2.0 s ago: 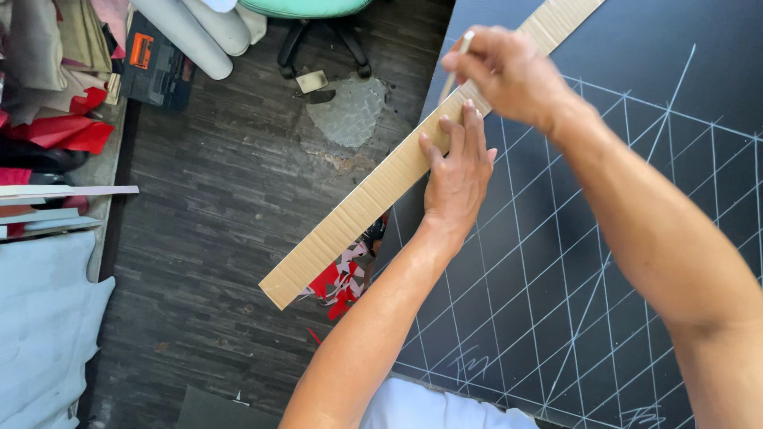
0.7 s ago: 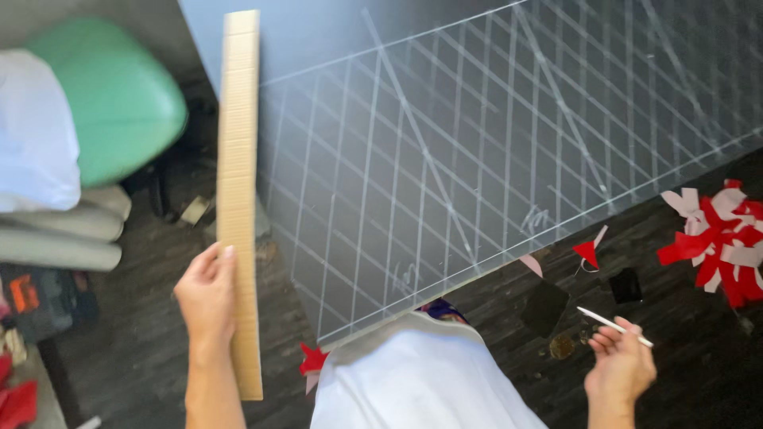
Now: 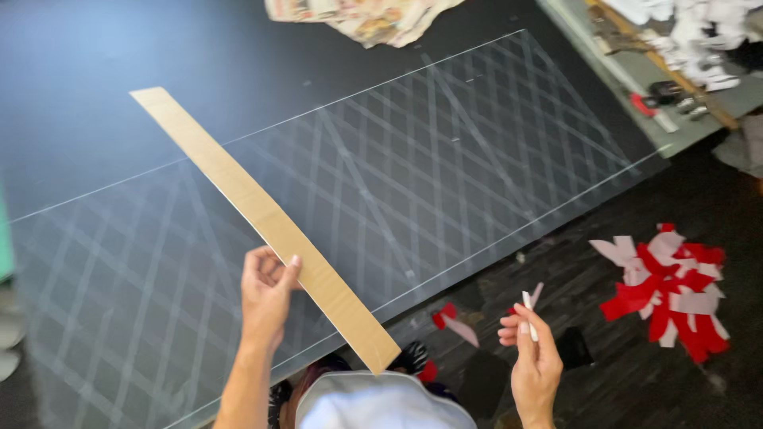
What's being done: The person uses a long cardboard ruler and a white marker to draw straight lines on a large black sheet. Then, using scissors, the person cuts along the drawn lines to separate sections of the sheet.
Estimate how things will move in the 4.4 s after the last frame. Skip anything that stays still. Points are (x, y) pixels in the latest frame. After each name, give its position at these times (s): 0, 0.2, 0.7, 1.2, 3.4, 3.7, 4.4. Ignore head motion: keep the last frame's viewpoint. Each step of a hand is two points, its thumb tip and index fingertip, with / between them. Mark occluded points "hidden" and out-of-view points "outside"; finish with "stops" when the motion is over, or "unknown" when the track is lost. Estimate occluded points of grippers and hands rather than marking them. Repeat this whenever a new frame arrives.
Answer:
long cardboard ruler: (265, 217) (352, 199) (453, 119) (522, 52) (558, 75) stops
white marker: (529, 316) (599, 285) (572, 152) (636, 54) (623, 30) stops
red-handled scissors: (647, 107) (647, 107) (647, 107) (647, 107) (647, 107) (647, 107) (618, 103)
left hand: (294, 258)/(281, 249) (411, 237)/(399, 228) (566, 134)/(551, 127) (610, 60)/(594, 57) (544, 110)/(535, 98) (545, 103)/(536, 92) (617, 132)/(603, 109)
right hand: (524, 325)/(518, 306) (587, 285)/(579, 268) (576, 165)/(593, 128) (641, 62)/(653, 33) unknown

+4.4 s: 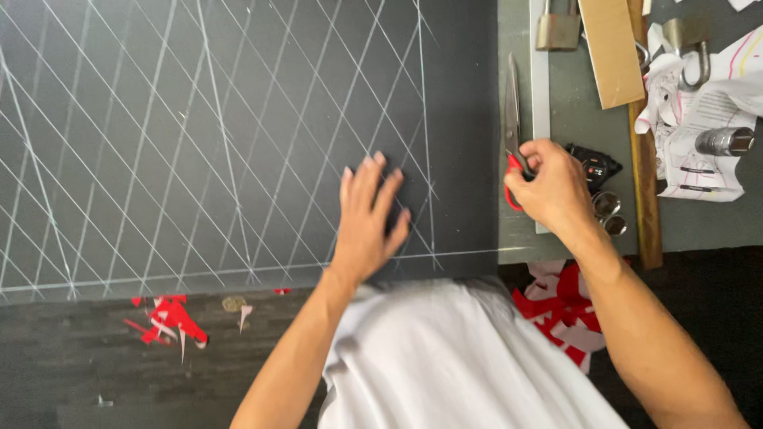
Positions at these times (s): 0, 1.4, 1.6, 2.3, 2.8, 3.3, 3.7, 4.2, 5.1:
red-handled scissors: (514, 145) (460, 337) (456, 326) (441, 328) (440, 324) (438, 306) (437, 290) (438, 274) (437, 256)
left hand: (406, 213)/(396, 173) (407, 280)/(423, 259) (407, 285)/(425, 264) (409, 284)/(424, 270) (413, 283)/(425, 271) (412, 286)/(426, 273) (410, 286)/(424, 274) (409, 288)/(425, 273) (407, 295)/(420, 274)
right hand: (514, 174)/(526, 154) (444, 385)/(445, 349) (440, 367)/(441, 347) (418, 367)/(429, 346) (417, 364)/(429, 350) (414, 346)/(426, 331) (412, 329)/(424, 313) (413, 311)/(426, 298) (413, 295)/(423, 290)

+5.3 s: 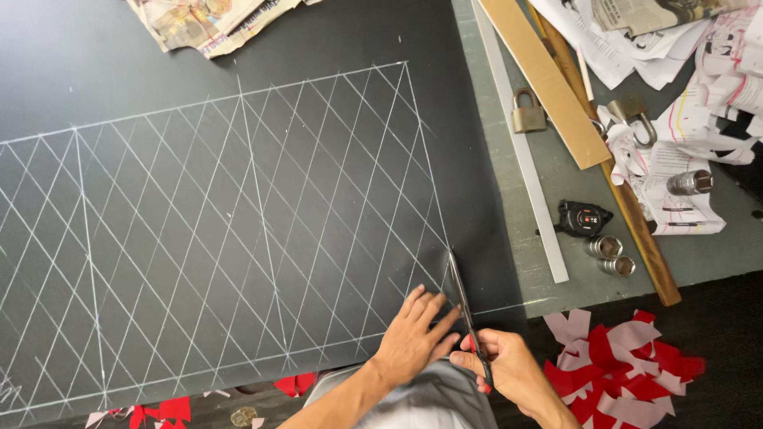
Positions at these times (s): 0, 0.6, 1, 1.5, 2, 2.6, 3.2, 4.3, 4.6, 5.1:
red-handled scissors: (467, 316) (468, 315) (467, 305) (464, 295) (456, 272) (447, 235) (440, 202) (428, 151) (426, 137) (423, 120)
right hand: (453, 357)/(462, 355) (454, 356)/(463, 347) (452, 342)/(460, 333) (449, 333)/(457, 324) (441, 307)/(448, 300) (432, 267)/(440, 264) (422, 231)/(431, 233) (411, 176)/(422, 181) (408, 157)/(420, 164) (403, 139)/(415, 148)

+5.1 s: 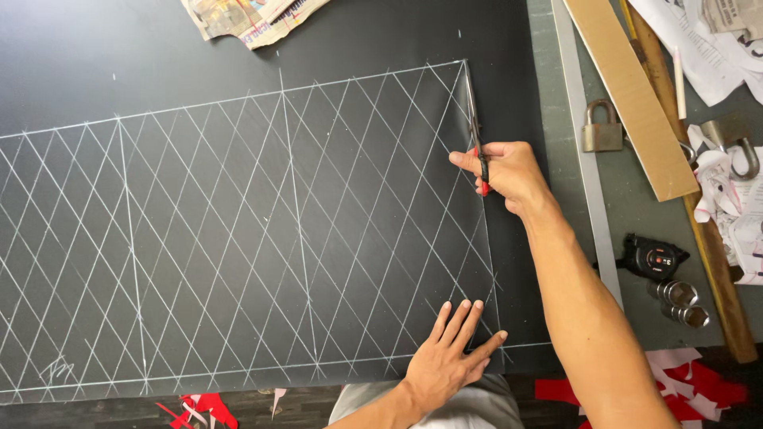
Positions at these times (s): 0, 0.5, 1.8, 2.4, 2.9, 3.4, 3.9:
red-handled scissors: (477, 133) (475, 133) (564, 314) (573, 339) (574, 346) (571, 347) (563, 350)
left hand: (487, 361)/(505, 330) (485, 360)/(505, 330) (478, 385)/(473, 378) (498, 365)/(497, 380) stops
right hand: (453, 154)/(465, 162) (453, 156)/(465, 160) (588, 368)/(576, 349) (626, 383)/(604, 358) (620, 392)/(596, 364) (618, 395)/(600, 365) (600, 396)/(583, 365)

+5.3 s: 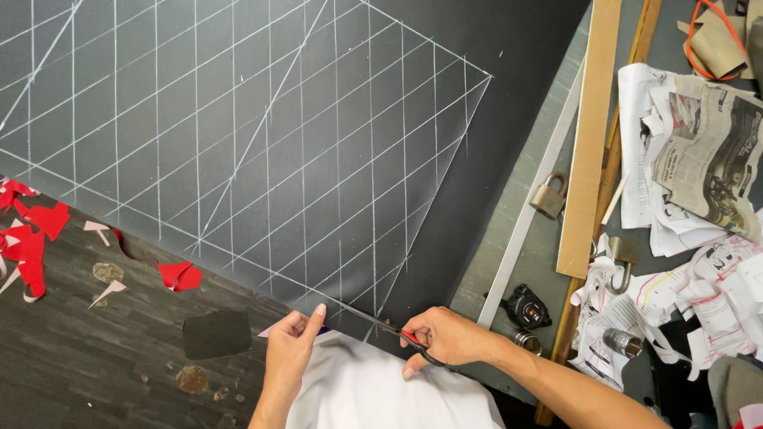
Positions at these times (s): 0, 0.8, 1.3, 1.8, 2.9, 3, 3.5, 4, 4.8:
red-handled scissors: (393, 330) (384, 328) (375, 320) (359, 316) (292, 289) (292, 288) (262, 276) (223, 259) (210, 248)
left hand: (320, 309)/(313, 336) (327, 312)/(321, 324) (330, 312)/(325, 317) (330, 313)/(328, 314) (327, 323)/(326, 315) (325, 324)/(325, 314) (327, 319)/(324, 316) (328, 320)/(324, 319) (145, 235)/(147, 240)
right hand: (405, 379)/(412, 352) (392, 372)/(394, 346) (388, 369)/(393, 345) (367, 360)/(372, 338) (298, 331)/(309, 314) (300, 331)/(310, 312) (266, 316)/(278, 298) (227, 302)/(243, 283) (210, 290)/(231, 273)

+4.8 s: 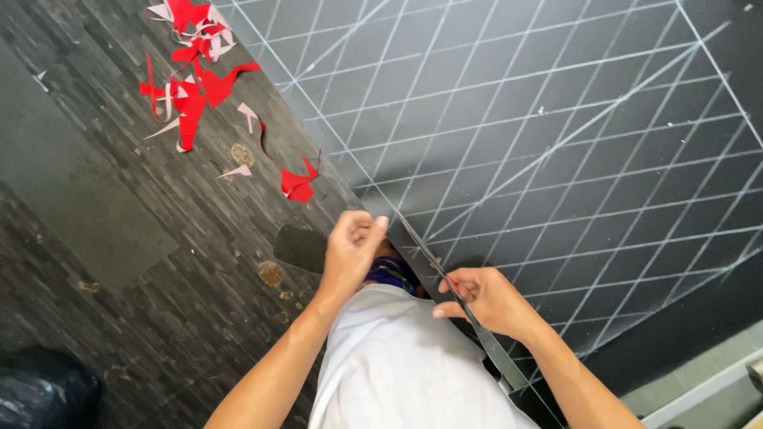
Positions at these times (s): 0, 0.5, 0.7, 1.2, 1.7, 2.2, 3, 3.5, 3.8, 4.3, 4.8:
red-handled scissors: (439, 267) (426, 252) (421, 248) (404, 225) (390, 206) (379, 195) (380, 192) (378, 196) (383, 199) (371, 195) (364, 175)
left hand: (385, 224)/(379, 224) (393, 231)/(387, 239) (394, 233)/(386, 242) (393, 233)/(383, 242) (389, 234)/(384, 239) (385, 239)/(379, 237) (299, 161)/(293, 150) (315, 160)/(318, 172) (323, 145)/(325, 160) (325, 158)/(329, 168) (323, 152)/(326, 163)
right hand: (434, 312)/(446, 297) (419, 299)/(433, 285) (412, 295)/(428, 279) (398, 272)/(414, 258) (379, 251)/(393, 239) (368, 234)/(382, 225) (373, 236)/(385, 227) (374, 236)/(387, 222) (365, 237)/(384, 224) (354, 229)/(373, 216) (343, 211)/(363, 199)

